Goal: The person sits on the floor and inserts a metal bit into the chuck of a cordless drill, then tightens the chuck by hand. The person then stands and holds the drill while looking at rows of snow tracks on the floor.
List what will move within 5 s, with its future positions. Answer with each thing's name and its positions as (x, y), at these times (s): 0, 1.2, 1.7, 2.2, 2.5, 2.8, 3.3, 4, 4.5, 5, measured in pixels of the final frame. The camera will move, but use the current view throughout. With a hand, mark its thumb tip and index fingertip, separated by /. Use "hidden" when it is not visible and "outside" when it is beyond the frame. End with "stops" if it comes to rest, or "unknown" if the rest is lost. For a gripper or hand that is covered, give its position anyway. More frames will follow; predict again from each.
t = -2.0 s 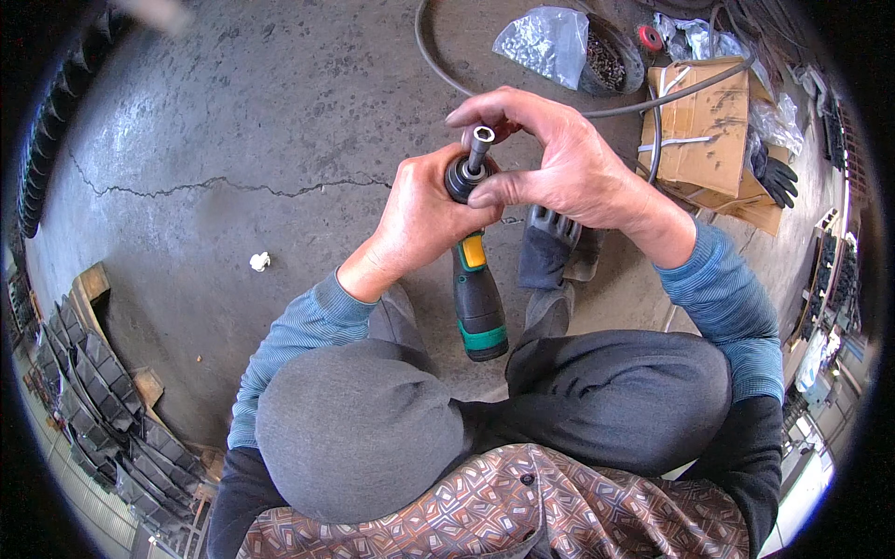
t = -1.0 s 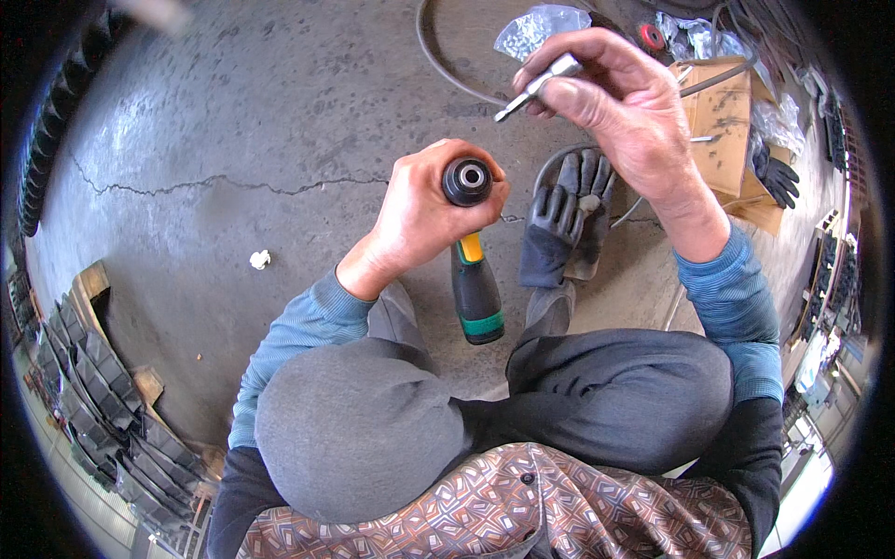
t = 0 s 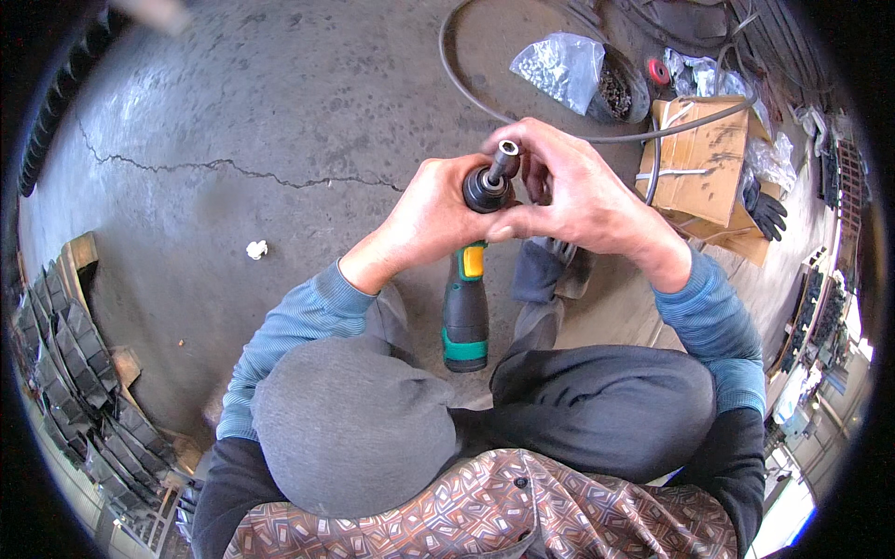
metal socket bit: (501, 161) (490, 145) (484, 142) (480, 144) (476, 145) (475, 145) (483, 145) stops
left hand: (507, 224)/(501, 193) (508, 211)/(507, 200) (505, 206)/(500, 198) (501, 203)/(493, 188) (499, 203)/(493, 182) (499, 206)/(492, 179) (508, 209)/(495, 179) (500, 209)/(492, 182) stops
right hand: (495, 219)/(497, 158) (488, 185)/(490, 166) (464, 187)/(495, 159) (483, 182)/(488, 159) (467, 190)/(488, 158) (469, 191)/(478, 155) (479, 196)/(487, 160) (470, 192)/(480, 159) (470, 205)/(481, 162) (476, 197)/(489, 163)

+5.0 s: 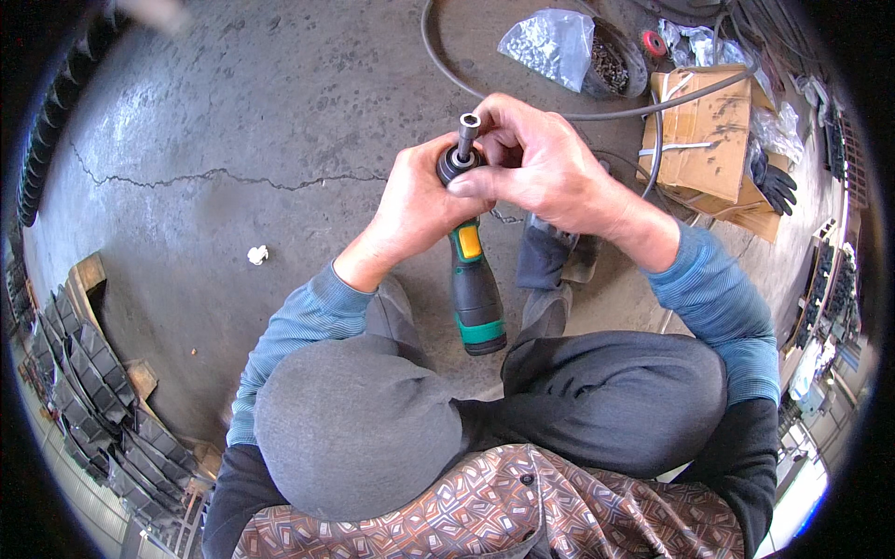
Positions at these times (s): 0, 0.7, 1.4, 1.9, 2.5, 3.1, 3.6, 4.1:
green and black cordless drill: (467, 239) (478, 160) (525, 133) (536, 147) (525, 158) (531, 168) (533, 170) (539, 167)
metal socket bit: (467, 137) (321, 114) (400, 69) (394, 82) (395, 90) (404, 101) (418, 99) (436, 89)
left hand: (492, 199)/(480, 167) (459, 115)/(438, 30) (419, 73)/(437, 44) (462, 105)/(452, 49) (487, 124)/(475, 58) (485, 133)/(451, 62) (494, 131)/(441, 47) (495, 148)/(451, 35)
right hand: (461, 188)/(473, 151) (488, 166)/(447, 187) (528, 148)/(488, 120) (520, 173)/(490, 131) (530, 174)/(481, 162) (540, 175)/(484, 173) (551, 175)/(490, 184) (563, 169)/(502, 181)

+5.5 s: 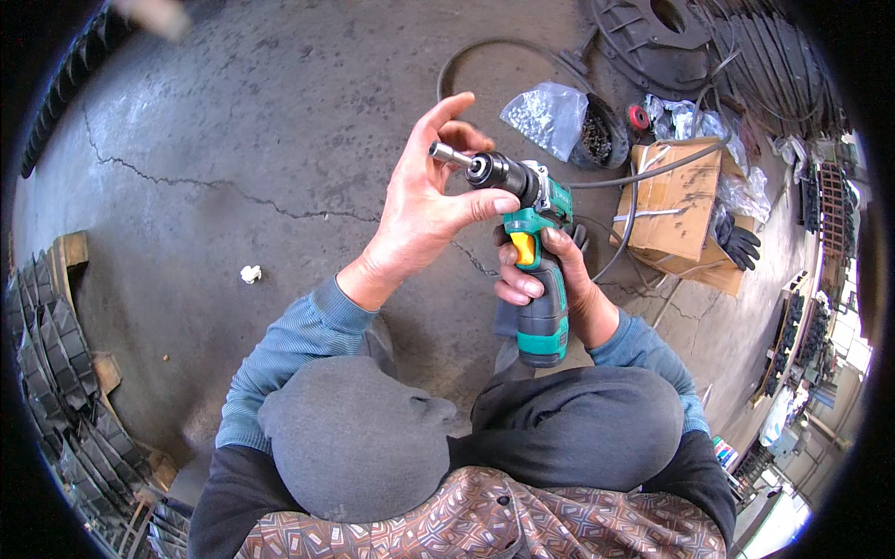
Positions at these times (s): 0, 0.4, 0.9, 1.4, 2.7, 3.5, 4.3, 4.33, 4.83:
green and black cordless drill: (530, 231) (529, 233) (500, 243) stops
metal socket bit: (452, 157) (444, 158) (499, 143) (504, 142) (497, 143) (490, 140) (489, 139) (493, 139) (495, 144)
left hand: (506, 204)/(467, 97) (511, 212)/(477, 103) (497, 205)/(494, 117) (502, 210)/(479, 117) (494, 203)/(471, 109) (489, 202)/(470, 115) (496, 204)/(475, 111) stops
right hand: (553, 225)/(496, 240) (549, 228)/(492, 239) (515, 212)/(466, 266) (513, 214)/(462, 272) stops

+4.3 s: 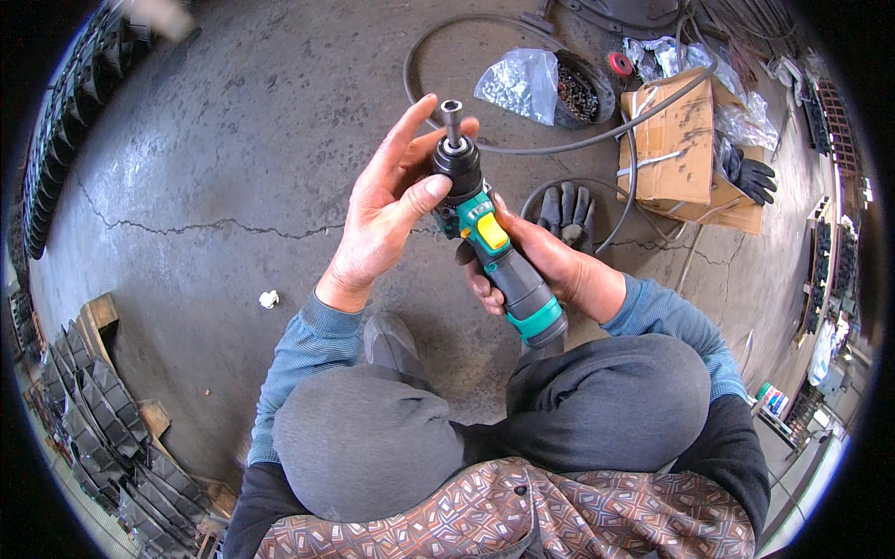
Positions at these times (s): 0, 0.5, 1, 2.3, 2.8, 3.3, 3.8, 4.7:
green and black cordless drill: (484, 228) (486, 230) (483, 229) (493, 199) (495, 200) (493, 205) stops
metal socket bit: (453, 123) (456, 128) (451, 132) (393, 157) (392, 161) (384, 171) (385, 160) (379, 164)
left hand: (464, 191)/(426, 98) (470, 199)/(422, 94) (479, 216)/(430, 106) (417, 169)/(414, 137) (421, 173)/(410, 138) (434, 182)/(425, 128) (430, 179)/(422, 129) (462, 183)/(426, 140)
right hand: (496, 194)/(458, 262) (496, 194)/(462, 264) (496, 193)/(460, 259) (499, 187)/(482, 203) (498, 191)/(483, 202) (496, 195)/(479, 206) (497, 189)/(481, 201) (492, 192)/(476, 208)

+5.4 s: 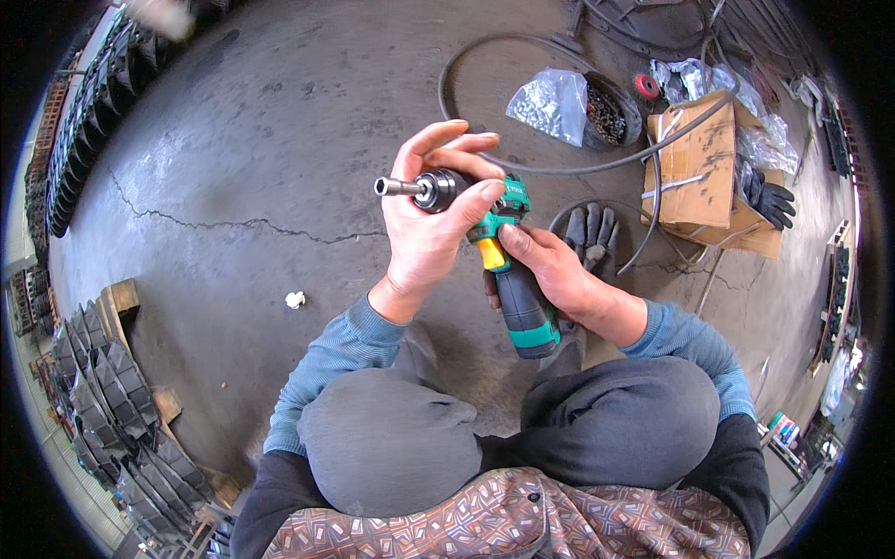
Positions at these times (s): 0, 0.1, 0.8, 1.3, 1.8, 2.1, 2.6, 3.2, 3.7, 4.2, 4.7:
green and black cordless drill: (494, 240) (490, 250) (487, 264) (487, 294) (485, 294) (481, 295) (486, 300) stops
metal socket bit: (397, 187) (407, 188) (463, 176) (524, 228) (527, 232) (522, 233) (516, 227) (530, 230) (527, 233) (524, 229) (519, 227)
left hand: (498, 191)/(461, 124) (498, 191)/(474, 127) (501, 216)/(486, 203) (504, 260)/(497, 229) (500, 268)/(496, 233) (501, 265)/(496, 228) (506, 271)/(496, 241) (515, 262)/(504, 244) stops
right hand: (505, 220)/(483, 258) (505, 223)/(480, 268) (498, 247)/(497, 271) (505, 256)/(499, 224) (504, 261)/(505, 224) (497, 267)/(503, 228) (504, 263)/(500, 220) (522, 247)/(527, 221) (509, 269)/(502, 228) (515, 260)/(506, 224) (504, 264)/(495, 221)

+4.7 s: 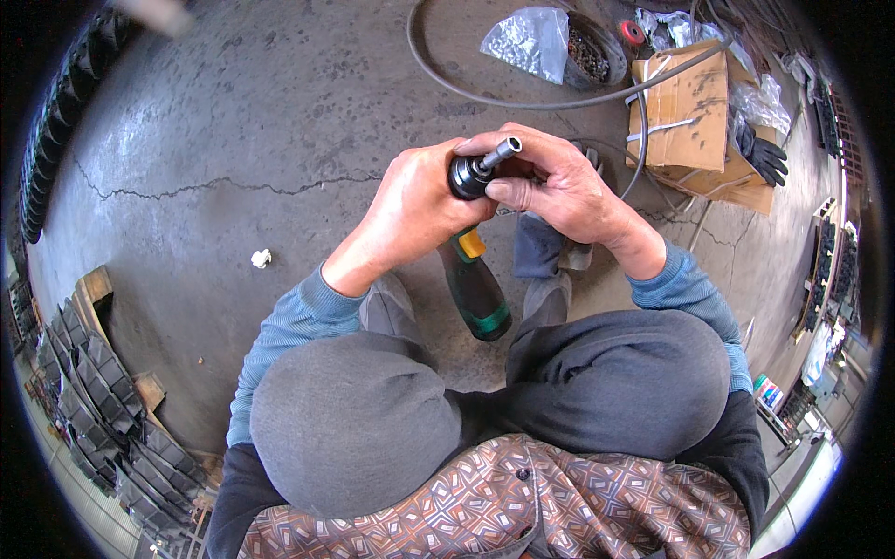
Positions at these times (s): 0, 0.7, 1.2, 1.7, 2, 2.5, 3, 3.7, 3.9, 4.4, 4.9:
green and black cordless drill: (464, 242) (469, 250) (476, 257) (472, 257) (473, 258) (476, 259) (474, 263) stops
metal socket bit: (499, 154) (494, 155) (494, 150) (486, 147) (488, 146) (492, 143) (487, 151) (461, 152) (469, 152) (475, 141) (477, 142)
left hand: (488, 200)/(481, 170) (492, 210)/(492, 179) (500, 212)/(496, 190) (495, 210)/(494, 190) (499, 211)/(496, 195) (503, 209)/(505, 192) (497, 218)/(498, 194) (488, 220)/(490, 195) (497, 217)/(499, 194) (497, 209)/(498, 200) (502, 208)/(499, 207)
right hand: (483, 195)/(472, 149) (485, 205)/(463, 143) (478, 187)/(472, 155) (482, 199)/(470, 159) (483, 184)/(470, 153) (485, 187)/(479, 158) (479, 198)/(469, 146) (471, 189)/(470, 151) (484, 194)/(462, 148) (479, 179)/(468, 152) (478, 173)/(474, 158)

